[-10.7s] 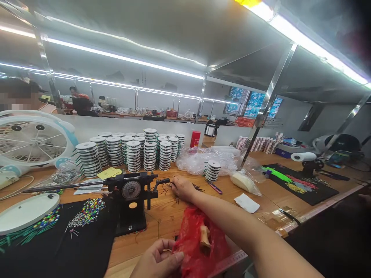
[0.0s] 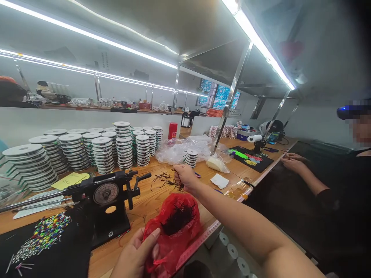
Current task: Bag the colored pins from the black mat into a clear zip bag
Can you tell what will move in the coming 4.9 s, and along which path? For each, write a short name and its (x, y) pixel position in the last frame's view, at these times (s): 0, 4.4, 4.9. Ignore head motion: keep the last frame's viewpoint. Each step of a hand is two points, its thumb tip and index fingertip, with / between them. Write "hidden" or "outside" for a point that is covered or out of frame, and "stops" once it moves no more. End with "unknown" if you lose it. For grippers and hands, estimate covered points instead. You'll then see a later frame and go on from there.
right hand: (173, 167)/(178, 172) (167, 184)/(163, 179) unknown

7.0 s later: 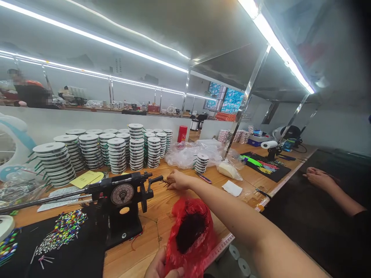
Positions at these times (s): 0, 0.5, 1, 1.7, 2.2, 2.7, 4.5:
bunch of black cord scraps: (169, 184) (162, 181) (183, 182) hidden hidden hidden hidden
right hand: (170, 190)/(169, 183) (164, 182)/(164, 182) (185, 180)/(184, 182) (184, 184)/(182, 184) (191, 186)/(188, 185) (190, 191)/(185, 189) (186, 195)/(182, 191)

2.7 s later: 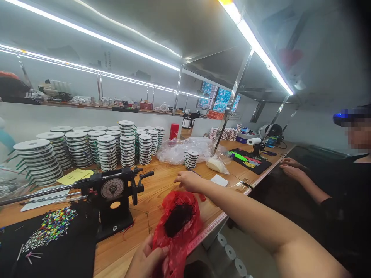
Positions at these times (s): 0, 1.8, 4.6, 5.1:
right hand: (180, 185)/(175, 184) (177, 188)/(173, 185) (183, 204)/(180, 202) (204, 189)/(205, 194)

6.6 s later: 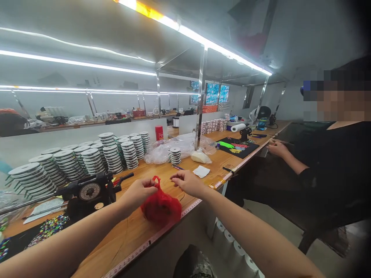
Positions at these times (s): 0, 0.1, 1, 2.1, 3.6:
red plastic bag: (161, 205) (160, 205) (147, 210) (161, 194) (163, 197)
left hand: (159, 189)/(159, 189) (156, 193)/(155, 194) (138, 223)/(141, 224) (155, 205)/(159, 196) (162, 204)/(153, 206)
right hand: (174, 181)/(170, 182) (182, 189)/(180, 190) (156, 208)/(151, 210) (163, 200)/(165, 190) (164, 208)/(171, 203)

